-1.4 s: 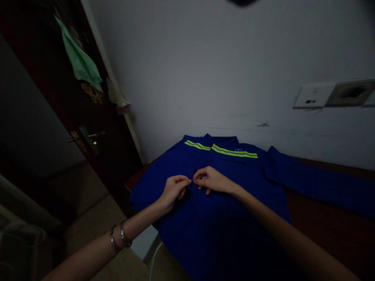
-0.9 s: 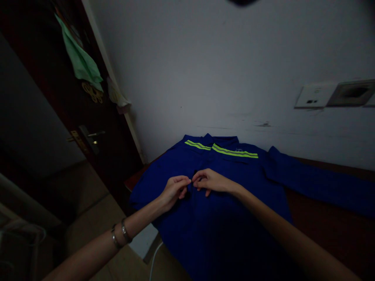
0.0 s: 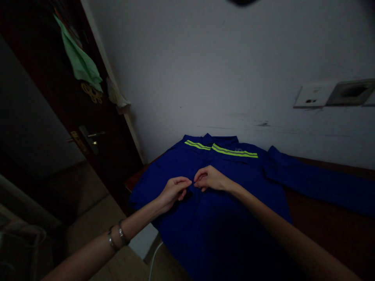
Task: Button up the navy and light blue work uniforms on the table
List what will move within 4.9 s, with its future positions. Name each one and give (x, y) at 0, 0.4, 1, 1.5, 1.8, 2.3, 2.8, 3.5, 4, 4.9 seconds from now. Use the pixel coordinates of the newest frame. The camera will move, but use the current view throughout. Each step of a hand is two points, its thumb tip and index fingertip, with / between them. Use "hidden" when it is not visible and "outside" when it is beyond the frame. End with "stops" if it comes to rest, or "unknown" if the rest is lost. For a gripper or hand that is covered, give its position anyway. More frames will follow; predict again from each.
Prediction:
left hand: (191, 182)/(191, 184) (192, 186)/(189, 189) (192, 188)/(188, 190) (191, 188)/(185, 191) (191, 187)/(187, 188) (184, 183)/(187, 184) (190, 186)/(190, 186) (190, 183)/(189, 185) stops

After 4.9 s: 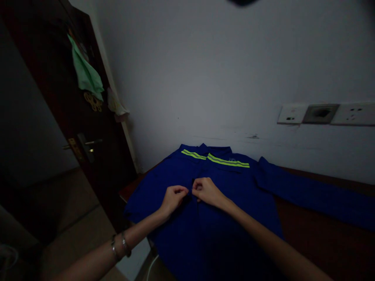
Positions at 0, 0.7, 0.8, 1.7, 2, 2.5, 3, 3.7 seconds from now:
navy work jacket with reflective stripes: (204, 208) (202, 208) (202, 208) (203, 207) (200, 202) (200, 202) (201, 195) (201, 194)
left hand: (188, 191)/(189, 193) (188, 193)/(190, 193) (189, 193)/(190, 193) (182, 185)/(181, 185) (185, 175)/(183, 174) (200, 154)/(199, 152) (205, 143)/(201, 144) (204, 139)/(204, 138)
right hand: (194, 191)/(193, 193) (195, 193)/(193, 195) (195, 192)/(195, 195) (212, 181)/(212, 188) (220, 193)/(217, 195) (223, 195)/(217, 193) (220, 199)/(214, 197) (223, 197)/(216, 194)

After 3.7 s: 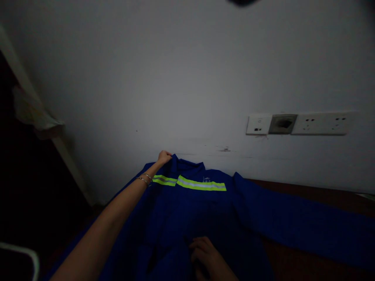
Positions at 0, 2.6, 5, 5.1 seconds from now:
navy work jacket with reflective stripes: (176, 231) (162, 269) (120, 248) (121, 246)
left hand: (171, 159)/(172, 156) (158, 118)/(157, 117) (132, 197)/(132, 186) (131, 195)/(132, 184)
right hand: (200, 269)/(190, 268) (166, 120)/(173, 103) (217, 201)/(215, 196) (219, 202)/(214, 197)

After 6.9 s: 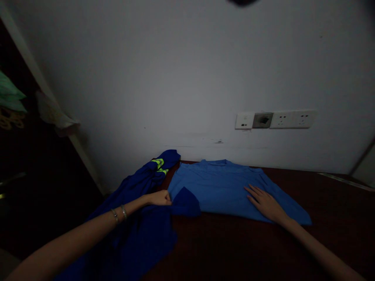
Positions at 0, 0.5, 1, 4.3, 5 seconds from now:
navy work jacket with reflective stripes: (132, 222) (119, 218) stops
light blue short-sleeved work shirt: (226, 191) (226, 191) (226, 190) (219, 247) (213, 229)
left hand: (170, 205)/(163, 205) (172, 185)/(171, 186) (185, 181)/(183, 182) (153, 227)/(138, 249) outside/(200, 270)
right hand: (248, 198)/(245, 188) (249, 198)/(246, 189) (251, 197)/(247, 188) outside (237, 221)/(231, 203)

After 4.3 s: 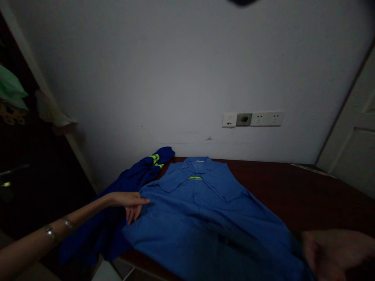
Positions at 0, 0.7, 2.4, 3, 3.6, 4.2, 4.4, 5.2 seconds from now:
light blue short-sleeved work shirt: (202, 215) (200, 207) stops
left hand: (149, 201)/(138, 217) (172, 252)/(187, 231) (144, 156)/(143, 153) (193, 178)/(191, 172) (196, 175)/(195, 170) (207, 211)/(213, 202) (204, 190)/(206, 193) (198, 169)/(199, 170)
right hand: outside/(322, 280) (219, 198)/(215, 187) (221, 183)/(220, 175) (209, 178)/(211, 172) (209, 175)/(211, 169) unknown

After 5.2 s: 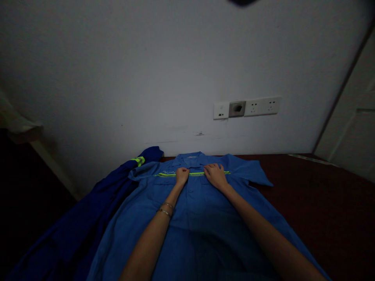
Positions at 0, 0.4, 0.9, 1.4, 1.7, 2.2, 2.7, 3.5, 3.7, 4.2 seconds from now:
right hand: (204, 170)/(203, 168) (193, 170)/(192, 172) (190, 172)/(191, 173) (188, 170)/(189, 173) (189, 170)/(189, 172) (188, 170)/(189, 171) (188, 173)/(187, 170) stops

